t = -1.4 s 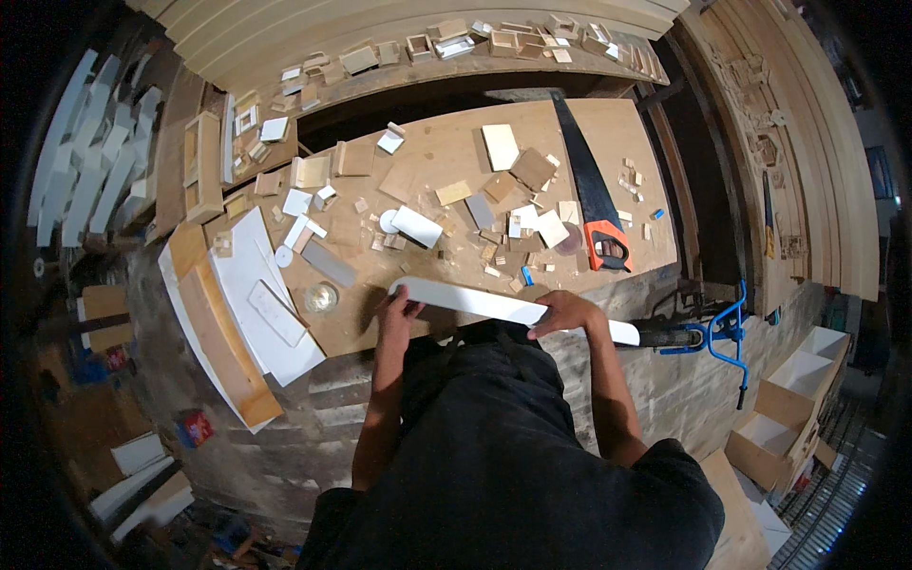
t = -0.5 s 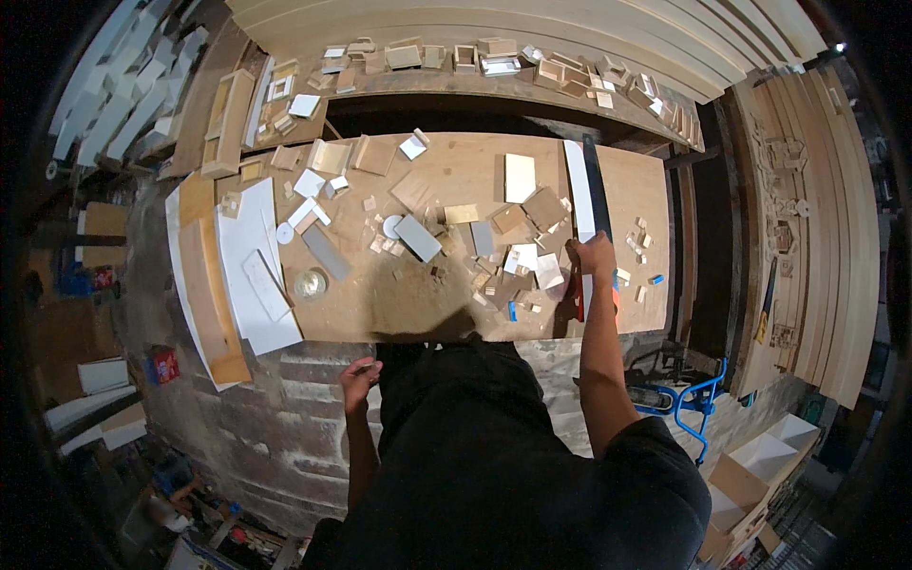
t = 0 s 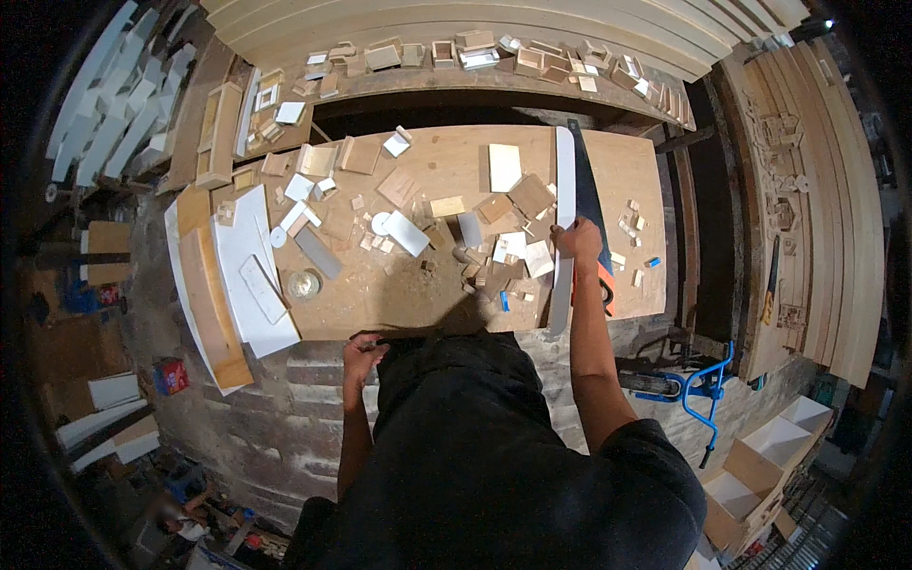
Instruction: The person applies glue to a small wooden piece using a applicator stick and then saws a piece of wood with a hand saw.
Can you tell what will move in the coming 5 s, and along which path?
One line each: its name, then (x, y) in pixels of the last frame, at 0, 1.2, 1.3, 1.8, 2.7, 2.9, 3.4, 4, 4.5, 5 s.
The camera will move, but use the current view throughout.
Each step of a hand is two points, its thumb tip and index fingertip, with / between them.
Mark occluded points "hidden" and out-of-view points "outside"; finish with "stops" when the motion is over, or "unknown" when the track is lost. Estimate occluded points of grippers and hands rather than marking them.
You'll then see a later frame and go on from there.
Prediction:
rectangular plywood panel with one white face: (406, 234) (405, 224) (402, 224) (407, 232) (407, 232) (407, 232) (409, 225) (449, 228) (459, 305) (437, 295)
small pale yellow wood block: (447, 207) (447, 207) (447, 207) (448, 208) (363, 308) (367, 322) (355, 336) (364, 325) (397, 303) (389, 288)
left hand: (386, 345)/(380, 338) (348, 353)/(354, 357) (346, 348)/(352, 352) (340, 326)/(342, 330) (366, 309)/(377, 300) (365, 309)/(377, 304) (360, 336)/(367, 320) (365, 325)/(369, 322) (389, 300)/(388, 286) (384, 294)/(383, 289)
right hand: (555, 228)/(573, 229) (407, 241)/(417, 221) (403, 244)/(416, 224) (453, 222)/(456, 197) (363, 321)/(375, 305) (380, 301)/(387, 288) (412, 243)/(419, 223) (446, 241)/(456, 238) (461, 312)/(466, 312) (443, 302)/(449, 306)

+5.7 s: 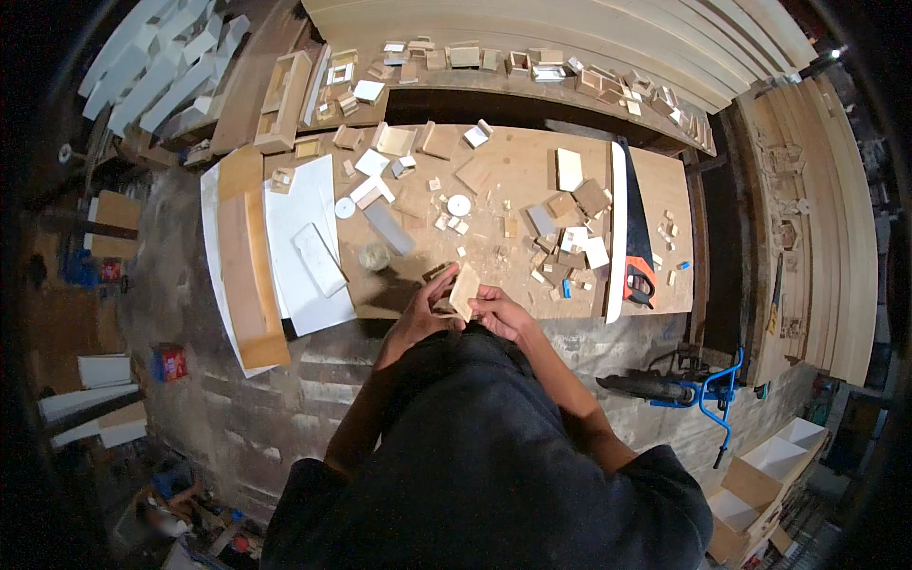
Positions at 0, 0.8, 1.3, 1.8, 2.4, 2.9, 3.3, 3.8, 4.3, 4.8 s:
rectangular plywood panel with one white face: (463, 291) (401, 277) (358, 269) (390, 222) (453, 231) (521, 256) (567, 277) (591, 288) (553, 256) (517, 217)
square tan plywood piece: (473, 174) (477, 174) (473, 174) (404, 219) (492, 263) (569, 297) (603, 320) (630, 335) (619, 320) (568, 258)
left hand: (462, 324)/(457, 270) (416, 316)/(399, 248) (377, 323)/(350, 239) (391, 308)/(405, 170) (434, 289)/(461, 185) (515, 287)/(506, 211) (558, 310)/(542, 237) (580, 328)/(565, 245) (505, 288)/(535, 230) (481, 237)/(491, 198)
right hand: (470, 302)/(461, 294) (477, 203)/(491, 190) (474, 200)/(489, 167) (430, 289)/(443, 217) (476, 312)/(496, 240) (529, 324)/(540, 264) (564, 337)/(571, 286) (578, 350)/(599, 295) (565, 330)/(599, 274) (528, 290)/(552, 225)

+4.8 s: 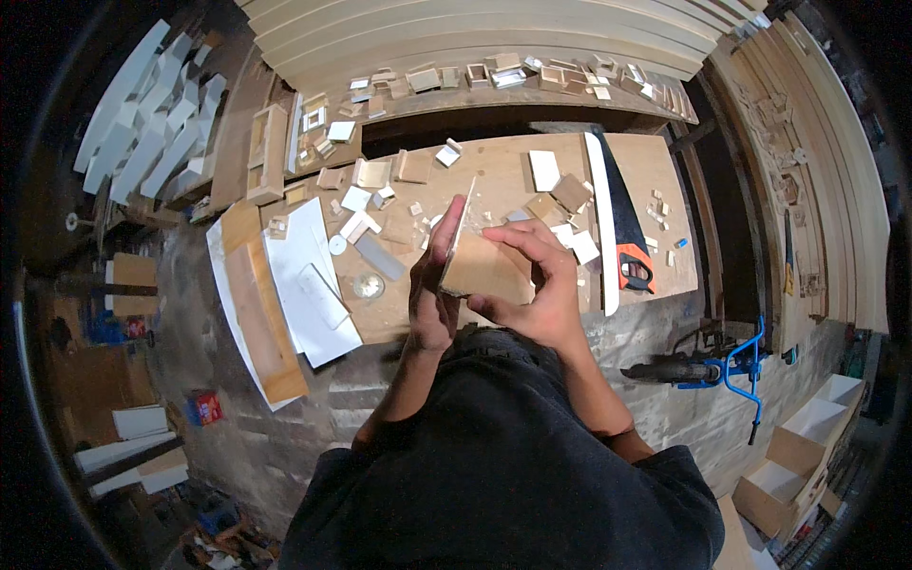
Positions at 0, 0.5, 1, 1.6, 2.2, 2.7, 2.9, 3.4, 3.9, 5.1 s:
rectangular plywood panel with one white face: (459, 235) (420, 211) (408, 197) (406, 207) (486, 214) (504, 220) (508, 223) (498, 221) (492, 212) (601, 224)
square tan plywood piece: (486, 269) (454, 247) (450, 235) (447, 232) (454, 223) (449, 233) (451, 235) (442, 233) (442, 223) (436, 285)
left hand: (427, 260)/(440, 220) (397, 235)/(438, 191) (391, 238)/(448, 185) (386, 229)/(442, 200) (479, 258)/(436, 184) (473, 238)/(417, 181) (480, 243)/(418, 182) (471, 238)/(417, 182) (451, 231)/(425, 179) (470, 273)/(471, 281)
right hand: (478, 302)/(488, 237) (451, 281)/(460, 200) (440, 270)/(458, 188) (441, 275)/(461, 187) (476, 232)/(470, 204) (493, 233)/(485, 208) (497, 236)/(489, 213) (484, 233)/(481, 216) (479, 219)/(478, 211) (603, 219)/(596, 215)

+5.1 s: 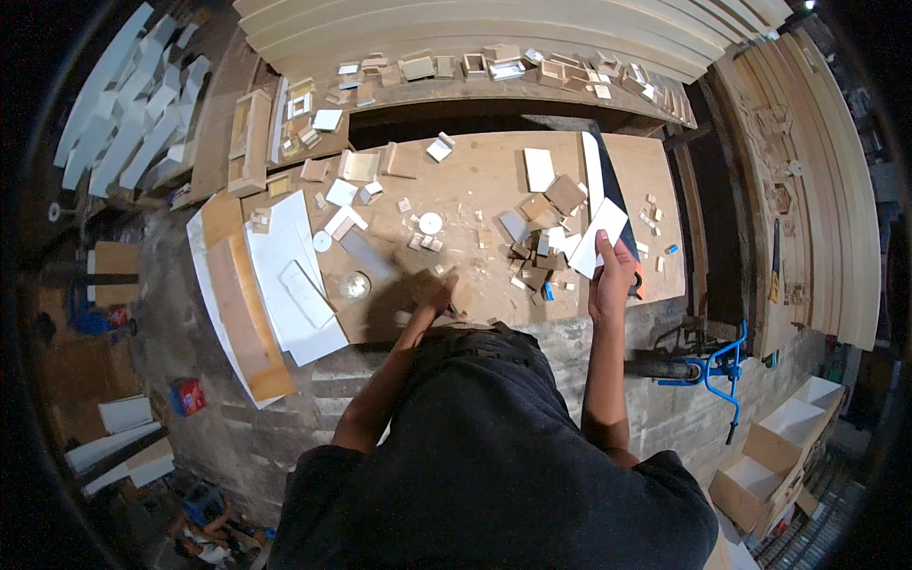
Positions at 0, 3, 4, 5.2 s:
rectangular plywood panel with one white face: (598, 238) (546, 240) (501, 259) (451, 325)
small pale yellow wood block: (457, 294) (458, 249) (461, 251) (419, 306)
left hand: (459, 275)/(459, 281) (448, 234)/(447, 248) (462, 251)/(463, 261) (416, 305)/(434, 278)
right hand: (601, 233)/(594, 228) (499, 273)/(503, 213) (499, 275)/(497, 244) (468, 308)/(452, 324)

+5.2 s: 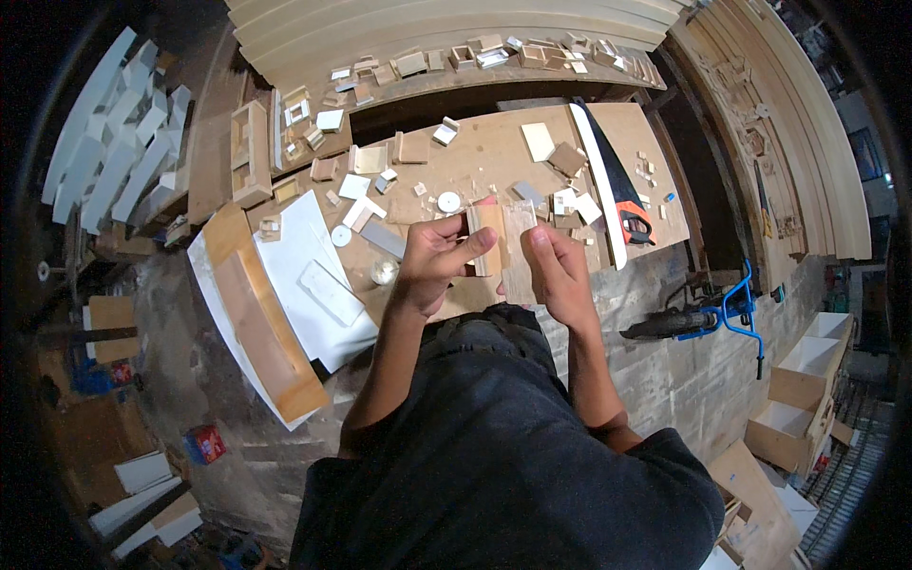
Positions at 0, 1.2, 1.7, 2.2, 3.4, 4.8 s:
rectangular plywood panel with one white face: (520, 254) (550, 262) (601, 260) (631, 241) (603, 193) (538, 196)
small pale yellow wood block: (487, 239) (526, 263) (583, 251) (621, 228) (584, 172) (506, 169)
left hand: (489, 233)/(494, 214) (529, 257)/(523, 225) (589, 266)/(577, 220) (623, 243)/(614, 203) (605, 183)/(575, 154) (513, 164)/(510, 161)
right hand: (537, 230)/(518, 256) (566, 248)/(554, 277) (608, 276)/(588, 248) (641, 254)/(619, 241) (616, 199)/(610, 213) (537, 181)/(543, 205)

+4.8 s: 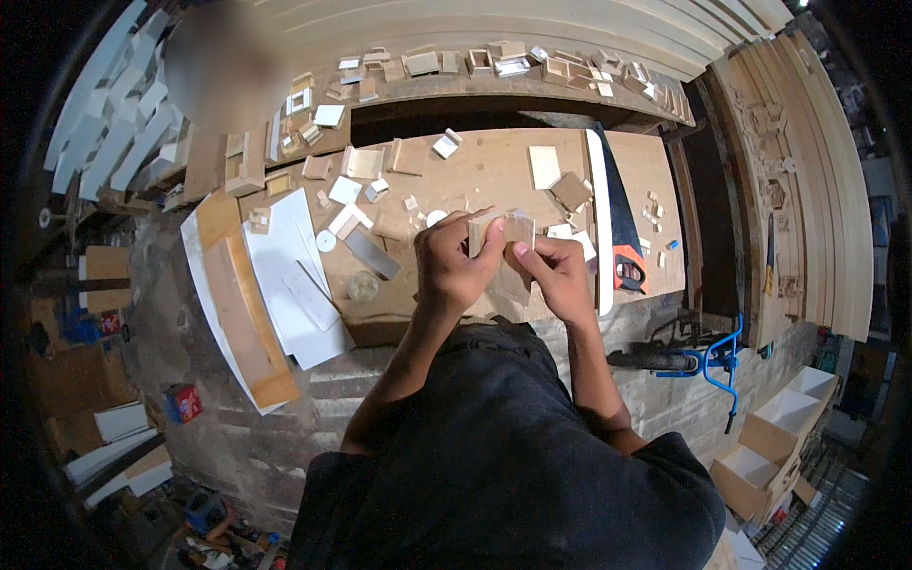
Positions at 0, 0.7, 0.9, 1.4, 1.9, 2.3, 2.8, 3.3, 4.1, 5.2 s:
hand saw with orange handle: (623, 219) (623, 219) (623, 219) (623, 219) (621, 223) (621, 222) (638, 218) (702, 219) (704, 227) (677, 220)
rectangular plywood panel with one white face: (517, 259) (540, 275) (544, 280) (534, 295) (511, 309) (527, 309) (616, 302) (655, 283) (665, 246) (673, 241)
small pale yellow wood block: (483, 234) (478, 290) (466, 291) (431, 293) stops
left hand: (495, 223)/(493, 217) (486, 284)/(475, 278) (484, 278)/(475, 268) (521, 271)/(518, 268) (492, 286)/(492, 290) (510, 285)/(511, 289) (605, 284)/(603, 285) (653, 263)/(650, 259) (663, 234)/(659, 229) (674, 252)/(669, 226)
right hand: (519, 244)/(521, 268) (543, 256)/(531, 251) (547, 264)/(536, 261) (535, 281)/(523, 283) (620, 290)/(624, 270) (626, 292)/(625, 273) (640, 281)/(643, 270) (714, 279)/(715, 271) (694, 246)/(694, 249) (668, 244)/(671, 244)

